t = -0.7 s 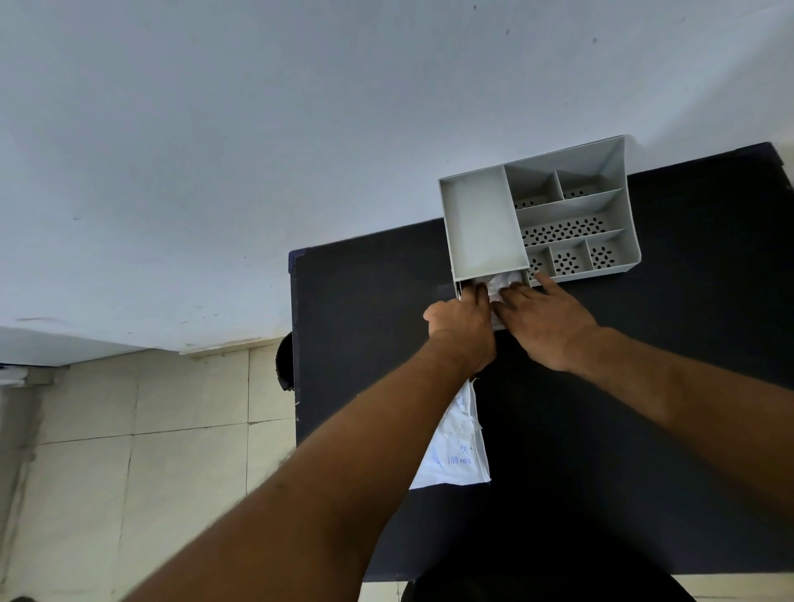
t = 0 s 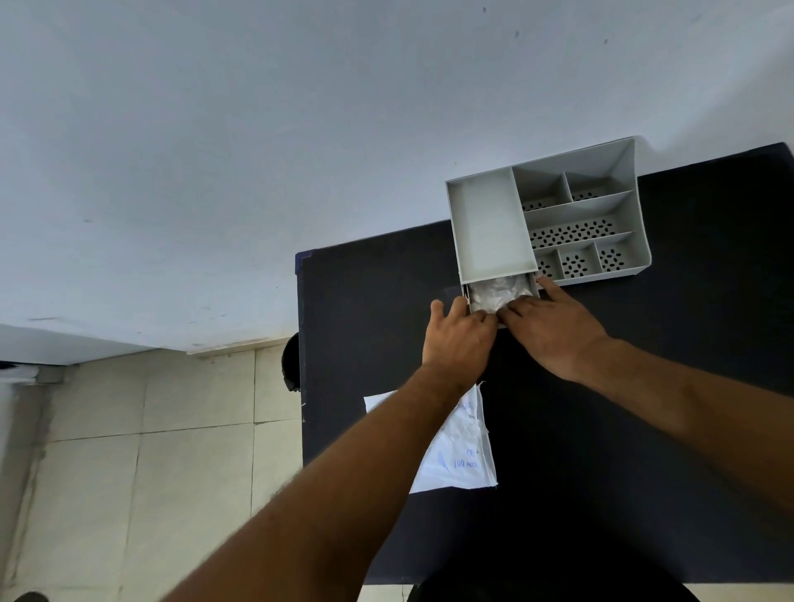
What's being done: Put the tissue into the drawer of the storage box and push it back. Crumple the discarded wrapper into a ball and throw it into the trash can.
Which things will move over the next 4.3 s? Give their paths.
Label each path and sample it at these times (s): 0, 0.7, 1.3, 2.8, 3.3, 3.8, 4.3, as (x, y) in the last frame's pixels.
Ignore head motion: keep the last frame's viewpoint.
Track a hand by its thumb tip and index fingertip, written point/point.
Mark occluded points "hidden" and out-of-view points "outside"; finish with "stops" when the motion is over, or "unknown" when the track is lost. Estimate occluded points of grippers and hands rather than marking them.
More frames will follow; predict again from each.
white wrapper with blue writing: (453, 447) (453, 447) (453, 447) (453, 447) (433, 452) (384, 495) (393, 553)
left hand: (479, 337)/(480, 333) (482, 337)/(477, 321) (482, 324)/(480, 310) (419, 394)/(401, 358) (413, 486)/(395, 445) (365, 475)/(365, 481) (371, 560)/(363, 551)
right hand: (518, 329)/(504, 312) (525, 326)/(506, 309) (521, 319)/(499, 301) (442, 415)/(422, 360) (430, 467)/(417, 426) (377, 495)/(375, 495) (381, 570)/(370, 529)

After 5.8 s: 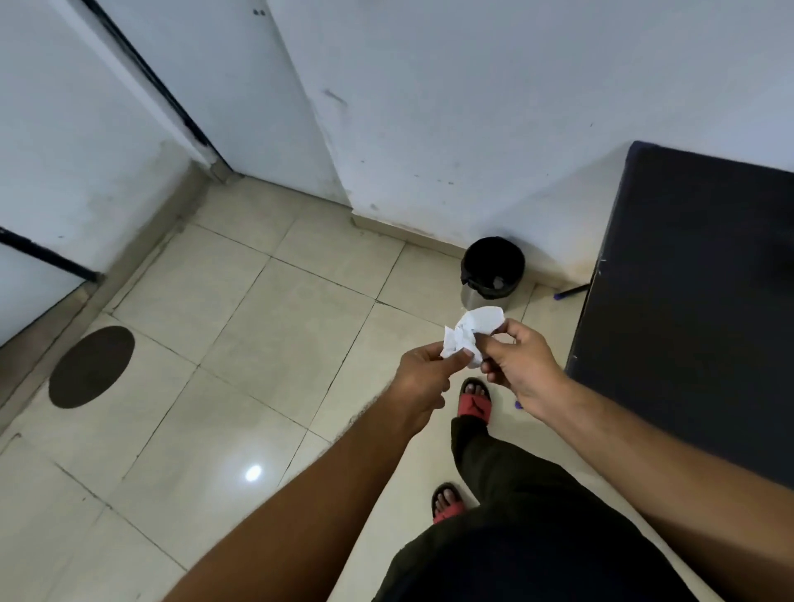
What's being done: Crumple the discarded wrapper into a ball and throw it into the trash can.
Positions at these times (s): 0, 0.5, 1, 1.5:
white wrapper with blue writing: (470, 335) (453, 236) (497, 207) (491, 255)
left hand: (468, 357)/(469, 354) (455, 250)/(461, 256) (473, 221)/(473, 215) (468, 254)/(469, 245)
right hand: (473, 336)/(480, 334) (457, 259)/(453, 248) (500, 218)/(505, 215) (496, 263)/(497, 260)

